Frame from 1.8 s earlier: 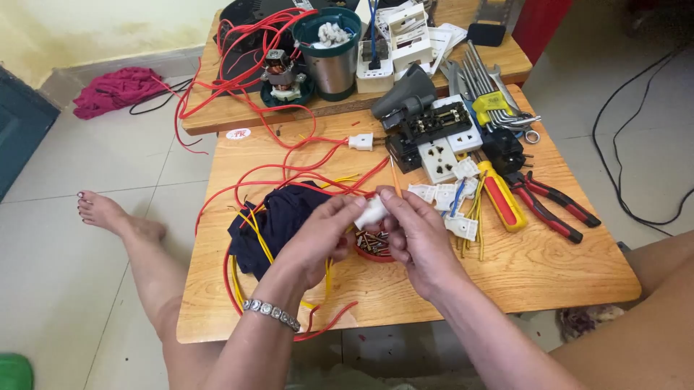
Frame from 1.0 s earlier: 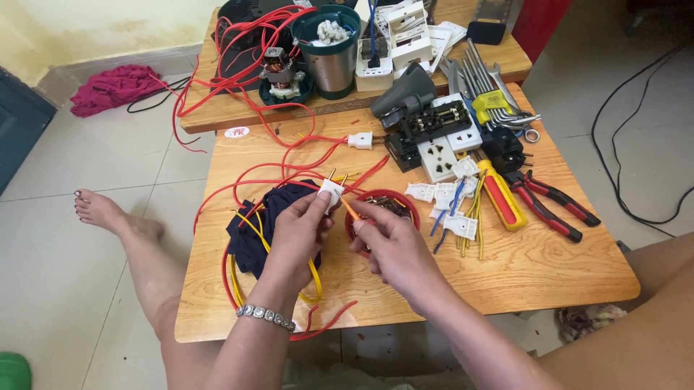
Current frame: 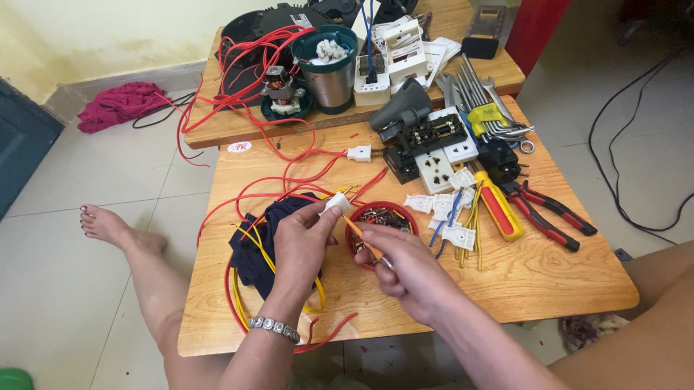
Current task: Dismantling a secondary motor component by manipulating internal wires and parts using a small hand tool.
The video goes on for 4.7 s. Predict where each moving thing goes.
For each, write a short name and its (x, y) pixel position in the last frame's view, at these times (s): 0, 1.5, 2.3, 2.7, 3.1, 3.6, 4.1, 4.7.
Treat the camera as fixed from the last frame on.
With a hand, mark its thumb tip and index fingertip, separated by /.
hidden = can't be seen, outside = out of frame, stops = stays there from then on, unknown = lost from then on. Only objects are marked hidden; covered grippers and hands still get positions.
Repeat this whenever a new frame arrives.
small orange screwdriver: (363, 237) (368, 239) (359, 223) (357, 225) (367, 229) (381, 230) (374, 229) (380, 229)
white plug casing: (337, 205) (341, 203) (332, 200) (337, 201) (343, 198) (358, 201) stops
left hand: (336, 212)/(329, 209) (338, 210)/(329, 201) (328, 208)/(325, 207) (333, 210)/(327, 207) (343, 212)/(334, 198) (353, 215)/(346, 202) stops
right hand: (370, 234)/(358, 228) (371, 227)/(358, 227) (365, 239)/(361, 219) (364, 240)/(360, 220) (376, 233)/(362, 224) (388, 237)/(378, 224) (388, 243)/(372, 225) (393, 249)/(383, 225)

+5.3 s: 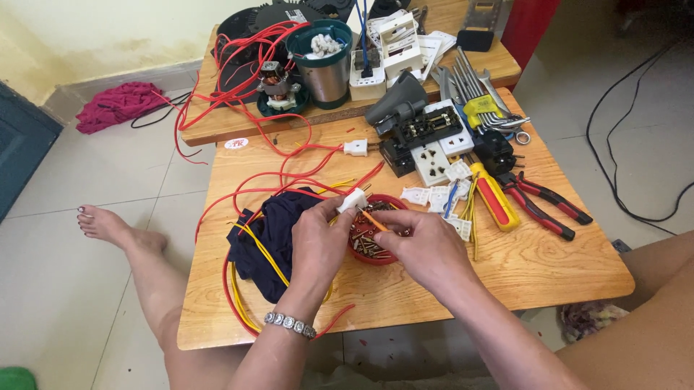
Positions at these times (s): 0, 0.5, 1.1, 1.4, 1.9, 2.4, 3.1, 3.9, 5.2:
small orange screwdriver: (375, 222) (371, 223) (378, 228) (376, 227) (373, 222) (376, 224) (382, 227) (387, 235) (392, 241)
white plug casing: (354, 202) (352, 205) (354, 206) (359, 210) (353, 202) (356, 205) (360, 210) (366, 218) (369, 230)
yellow wire: (329, 291) (326, 293) (272, 263) (274, 265) (329, 289) (332, 289) (275, 267) (276, 265) (330, 303)
left hand: (351, 214)/(342, 199) (353, 216)/(343, 204) (355, 218)/(345, 205) (358, 220)/(350, 206) (351, 213)/(342, 200) (355, 216)/(345, 204) (361, 224)/(352, 211) (366, 231)/(357, 219) (367, 242)/(357, 235)
right hand: (383, 242)/(379, 220) (380, 237)/(376, 225) (381, 246)/(373, 221) (387, 237)/(378, 234) (386, 235)/(375, 218) (387, 239)/(379, 222) (393, 244)/(384, 226) (399, 240)/(383, 232) (406, 256)/(398, 245)

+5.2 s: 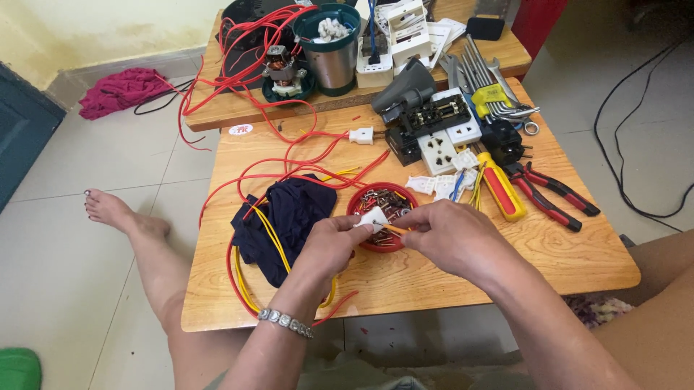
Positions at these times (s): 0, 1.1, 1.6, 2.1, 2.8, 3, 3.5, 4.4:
small orange screwdriver: (397, 230) (397, 234) (397, 231) (390, 219) (401, 226) (413, 212) (402, 191) (401, 189)
white plug casing: (373, 219) (376, 221) (375, 221) (365, 208) (356, 202) (356, 199) (374, 204) (373, 212)
yellow wire: (333, 290) (335, 292) (333, 293) (334, 291) (282, 253) (333, 284) (352, 279) (352, 271)
left hand: (371, 230)/(361, 223) (376, 235)/(367, 224) (377, 235)/(371, 221) (364, 221)/(353, 211) (355, 215)/(349, 199) (353, 206)/(353, 205) (379, 210)/(374, 196) (347, 196)/(354, 207)
right hand: (410, 244)/(402, 234) (416, 245)/(406, 231) (414, 243)/(401, 233) (405, 236)/(395, 214) (421, 237)/(412, 226) (418, 215)/(410, 200) (378, 196)/(383, 211) (379, 209)/(380, 201)

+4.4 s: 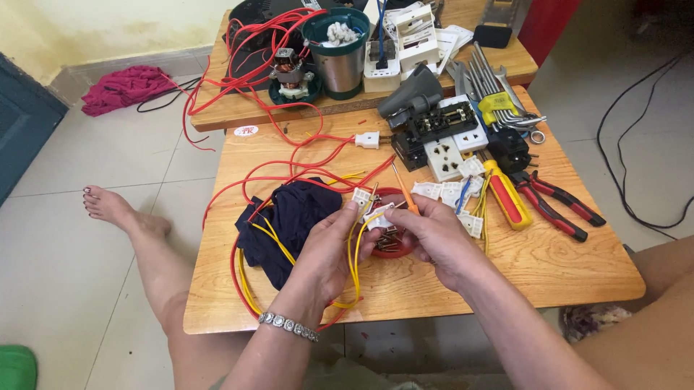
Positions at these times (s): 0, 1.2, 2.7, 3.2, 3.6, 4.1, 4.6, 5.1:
small orange screwdriver: (407, 195) (423, 192) (411, 191) (420, 190) (405, 200) (403, 200) (390, 207) (457, 183)
white plug casing: (378, 217) (396, 213) hidden hidden hidden hidden hidden (444, 202)
white plug cover half: (361, 199) (356, 204) (377, 207) (376, 206) (372, 210) (370, 206) (374, 212) hidden
yellow wire: (356, 276) (347, 289) (351, 286) (349, 288) (349, 290) (356, 283) (357, 286) (352, 279)
left hand: (352, 201)/(359, 211) (342, 198)/(351, 214) (364, 196)/(366, 220) (360, 197)/(367, 223) (351, 192)/(364, 222) (347, 192)/(361, 186) (358, 204)/(367, 197) (344, 197)/(355, 193)
right hand: (385, 215)/(386, 206) (408, 207)/(406, 199) (394, 200)/(390, 202) (399, 204)/(401, 197) (386, 224)/(386, 206) (383, 225)/(386, 211) (372, 228)/(372, 201) (440, 192)/(462, 175)

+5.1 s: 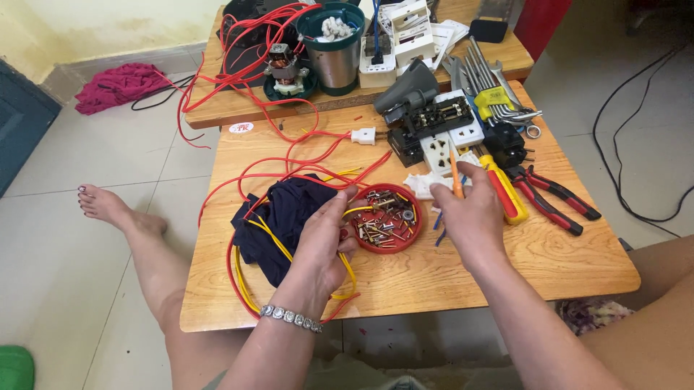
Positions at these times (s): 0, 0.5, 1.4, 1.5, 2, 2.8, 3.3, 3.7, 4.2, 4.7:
small orange screwdriver: (455, 177) (412, 183) (369, 199) (366, 208) (362, 213) (364, 217) (372, 220) (385, 226) (398, 226) (392, 227)
left hand: (342, 192)/(353, 187) (356, 185)/(360, 172) (337, 191)/(342, 204) (333, 191)/(337, 201) (337, 191)/(339, 190) (342, 194)/(344, 191) (350, 199)/(350, 199) (358, 208)/(365, 211) (370, 201)/(372, 205) (362, 204)/(367, 210)
right hand: (438, 186)/(460, 169) (395, 189)/(396, 206) (382, 217)/(381, 204) (380, 222)/(374, 212) (377, 227)/(368, 220) (378, 230)/(370, 222) (389, 231)/(379, 225) (401, 238)/(394, 237) (413, 239)/(400, 234) (402, 244)/(397, 229)

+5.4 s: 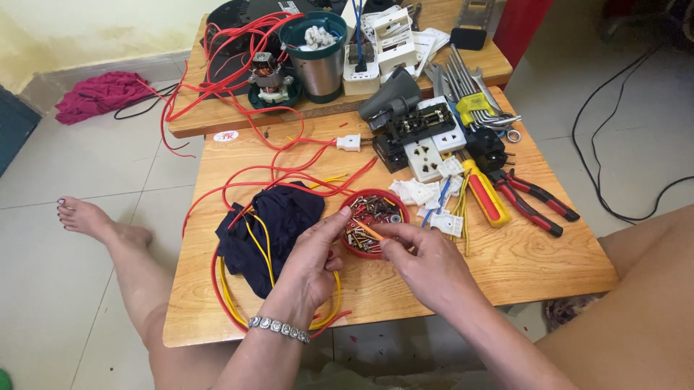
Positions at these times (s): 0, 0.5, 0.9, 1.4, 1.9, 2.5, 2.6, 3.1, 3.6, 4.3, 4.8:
small orange screwdriver: (371, 232) (380, 241) (382, 242) (378, 243) (373, 241) (397, 258) (397, 258) (396, 254) (395, 253) (387, 244) (369, 237)
yellow wire: (337, 290) (338, 290) (336, 290) (337, 292) (339, 292) (320, 291) (319, 292) (318, 301) (243, 273) (339, 267) (337, 275)
left hand: (351, 207)/(346, 219) (352, 207)/(334, 227) (352, 205)/(334, 225) (357, 209)/(339, 228) (357, 210)/(341, 228) (341, 218)/(344, 220) (352, 225)/(352, 222) (348, 221)/(340, 200) (344, 217)/(343, 214) (342, 212)/(352, 215) (340, 211)/(350, 212)
right hand: (389, 250)/(379, 235) (385, 261)/(388, 240) (383, 261)/(392, 247) (383, 261)/(389, 251) (385, 252)/(377, 260) (391, 235)/(378, 247) (391, 233)/(377, 245) (390, 234)/(376, 243) (389, 232)/(376, 242) (381, 235)/(372, 244) (376, 245)/(370, 255)

